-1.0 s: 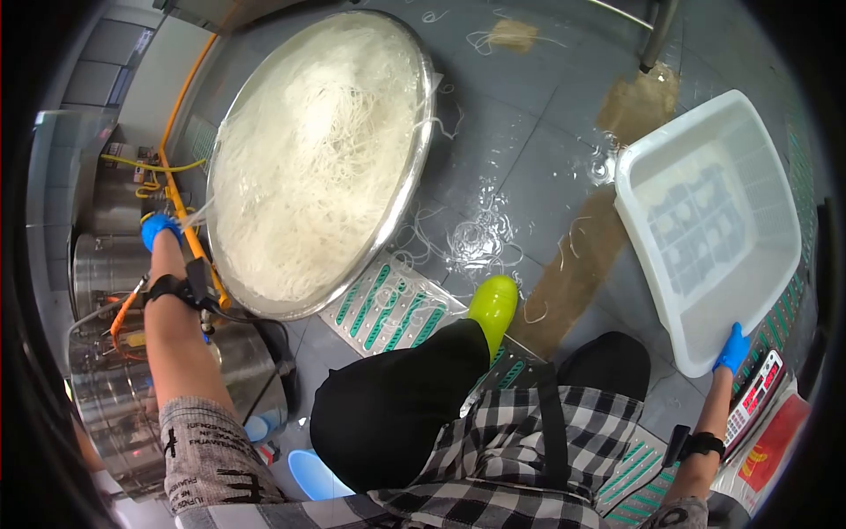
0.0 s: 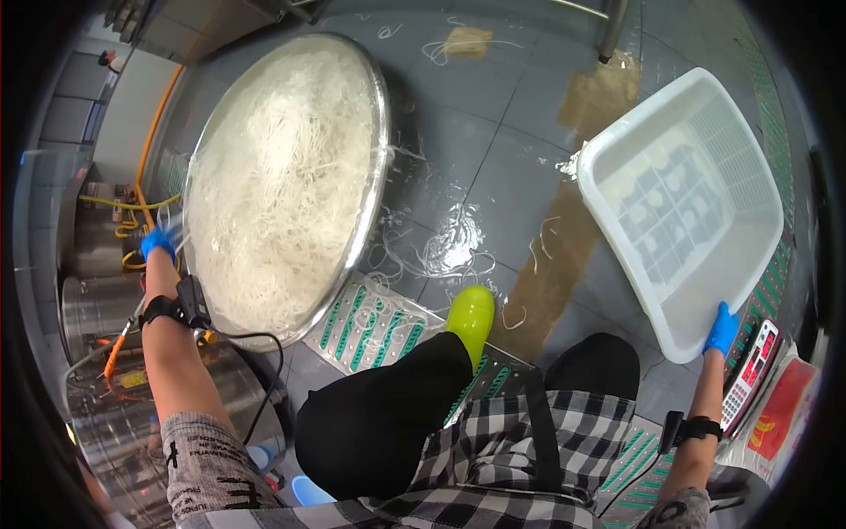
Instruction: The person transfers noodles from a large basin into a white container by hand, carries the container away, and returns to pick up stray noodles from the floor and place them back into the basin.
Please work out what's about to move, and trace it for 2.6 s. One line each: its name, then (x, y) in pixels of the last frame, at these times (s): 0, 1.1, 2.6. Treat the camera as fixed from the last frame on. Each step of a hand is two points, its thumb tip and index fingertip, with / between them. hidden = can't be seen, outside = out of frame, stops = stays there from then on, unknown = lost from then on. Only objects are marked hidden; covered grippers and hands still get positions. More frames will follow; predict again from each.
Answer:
left hand: (162, 227)/(159, 226) (207, 217)/(202, 210) (435, 240)/(403, 218)

